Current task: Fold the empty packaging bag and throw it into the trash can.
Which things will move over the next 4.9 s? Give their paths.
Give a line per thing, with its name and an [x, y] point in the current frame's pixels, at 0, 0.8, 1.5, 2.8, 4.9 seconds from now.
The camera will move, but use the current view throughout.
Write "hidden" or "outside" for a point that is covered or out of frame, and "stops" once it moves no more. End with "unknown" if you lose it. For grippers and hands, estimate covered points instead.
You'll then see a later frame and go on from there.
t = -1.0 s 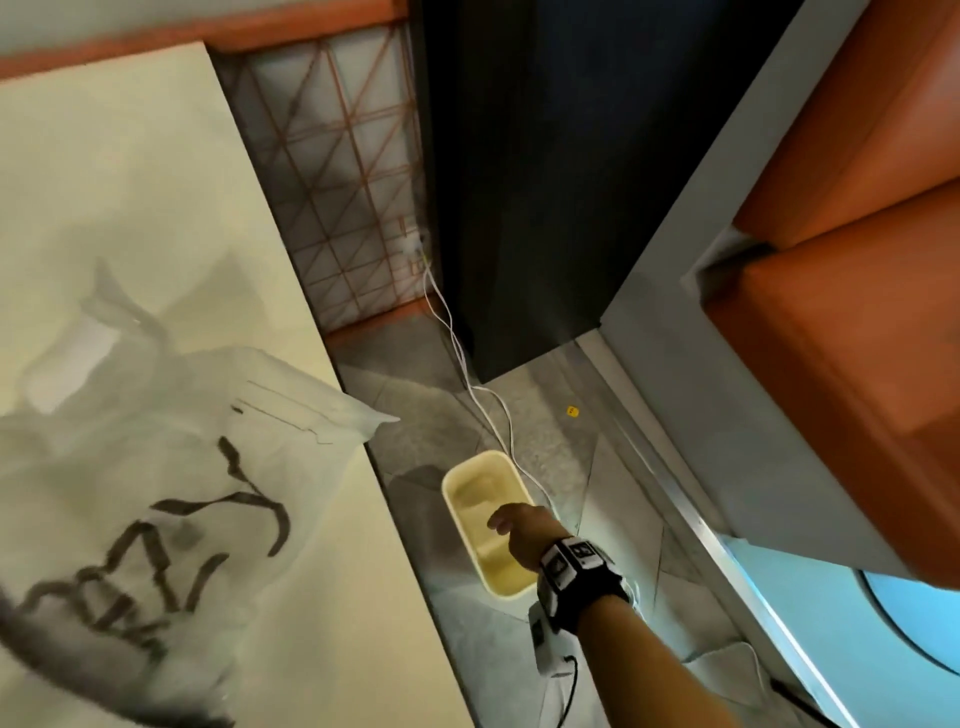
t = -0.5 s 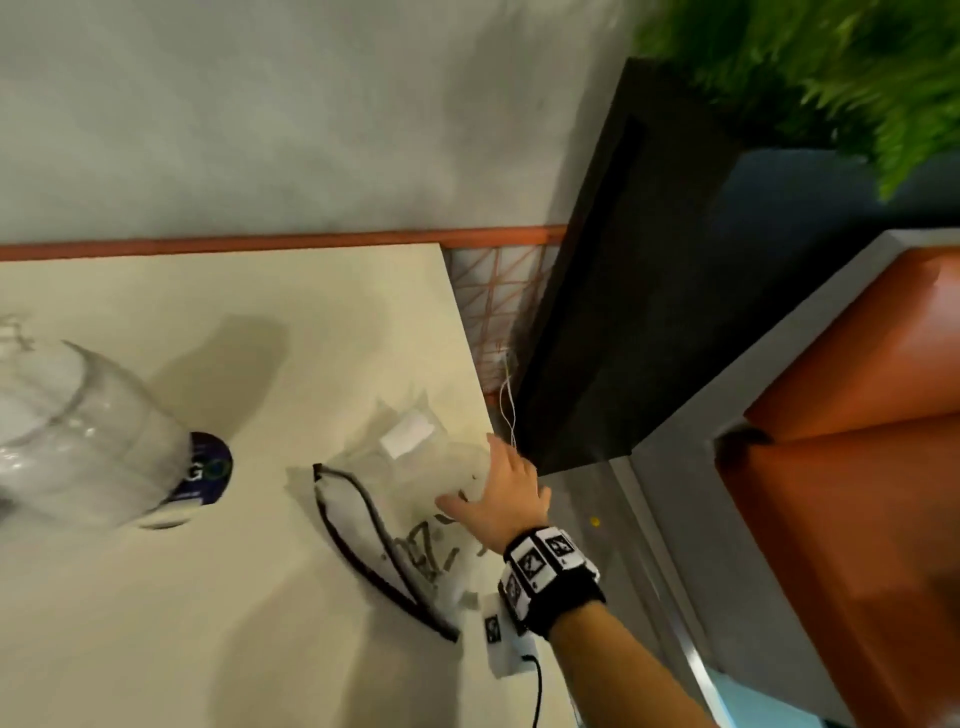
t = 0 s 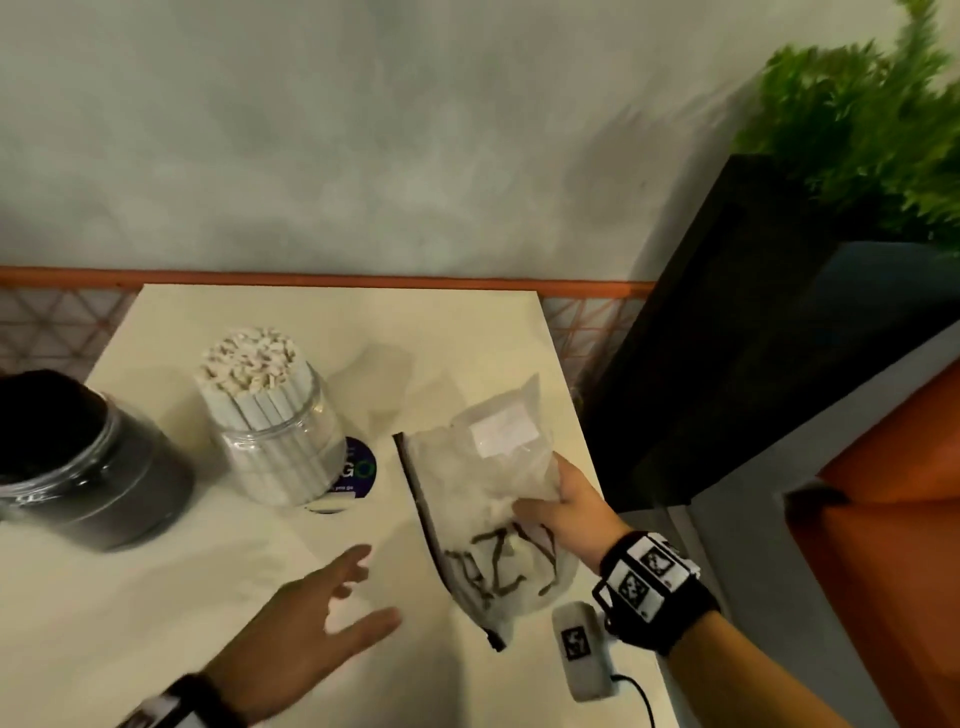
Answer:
translucent plastic bag with black zipper: [505, 514] [459, 456] [499, 534] [475, 508] hidden

